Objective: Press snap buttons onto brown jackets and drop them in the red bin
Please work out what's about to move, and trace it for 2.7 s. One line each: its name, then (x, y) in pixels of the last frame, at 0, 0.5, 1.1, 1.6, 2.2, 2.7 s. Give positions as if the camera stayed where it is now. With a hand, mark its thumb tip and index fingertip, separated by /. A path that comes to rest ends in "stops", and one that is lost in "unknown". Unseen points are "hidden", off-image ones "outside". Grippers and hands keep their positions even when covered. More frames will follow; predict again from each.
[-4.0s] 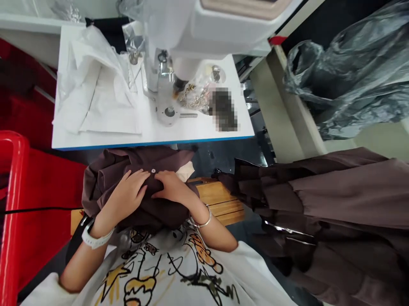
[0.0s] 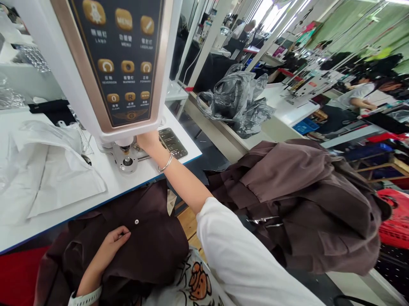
brown jacket: (121, 248) (121, 246) (124, 247) (125, 252) (133, 217) (129, 208)
left hand: (132, 232)/(130, 240) (133, 231)/(130, 239) (133, 230)/(130, 239) (132, 225)/(128, 230) (129, 173)/(126, 179) (124, 155)/(126, 161)

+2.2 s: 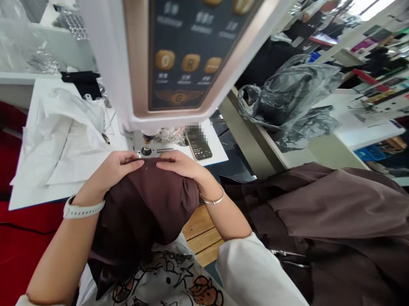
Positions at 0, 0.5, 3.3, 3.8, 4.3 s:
brown jacket: (142, 212) (139, 200) hidden hidden hidden
left hand: (145, 164)/(141, 168) (144, 142)/(144, 149) unknown
right hand: (157, 166)/(160, 171) (150, 149)/(148, 149) (143, 146)/(150, 141) (141, 151)/(147, 144) (148, 162)/(148, 145)

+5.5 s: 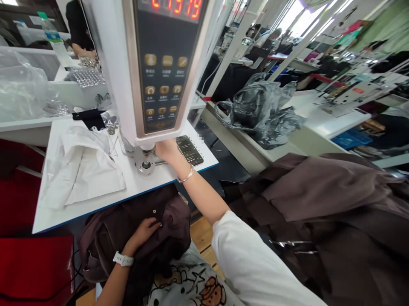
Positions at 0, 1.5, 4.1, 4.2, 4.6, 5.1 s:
brown jacket: (137, 234) (136, 238) (144, 257) (138, 259) (149, 245) (158, 244)
left hand: (160, 222)/(154, 229) (158, 222)/(156, 225) (125, 235)/(133, 244) (115, 228)/(130, 231) (145, 268)/(139, 224) (144, 251)/(141, 228)
right hand: (160, 145)/(156, 144) (149, 186)/(148, 182) (177, 225)/(173, 215) unknown

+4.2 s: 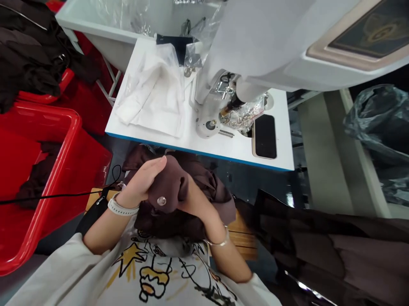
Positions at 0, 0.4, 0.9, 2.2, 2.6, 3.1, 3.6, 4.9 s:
brown jacket: (176, 191) (179, 188) (181, 192) (204, 194) (202, 191) (214, 194) (195, 195) (202, 183)
left hand: (167, 157)/(174, 168) (171, 201)/(175, 169) (170, 189)/(171, 173) (214, 184)/(204, 170) (209, 184)/(202, 164) (213, 186)/(224, 181) (201, 176)/(197, 183) (198, 172)/(189, 180)

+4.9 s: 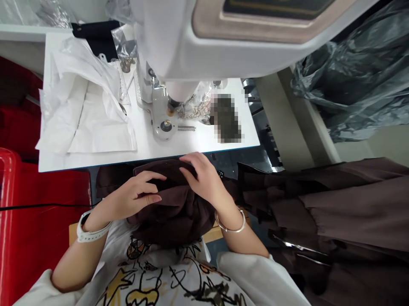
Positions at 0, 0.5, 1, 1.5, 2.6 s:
brown jacket: (169, 202) (169, 188) (167, 177) (168, 181) (159, 203)
left hand: (160, 194)/(154, 204) (164, 139)/(163, 146) (164, 109)/(161, 122) (161, 111)/(156, 124) (151, 229)/(153, 225)
right hand: (178, 172)/(175, 166) (169, 148)/(174, 154) (170, 123)/(168, 122) (169, 124)/(167, 122) (172, 180)/(174, 179)

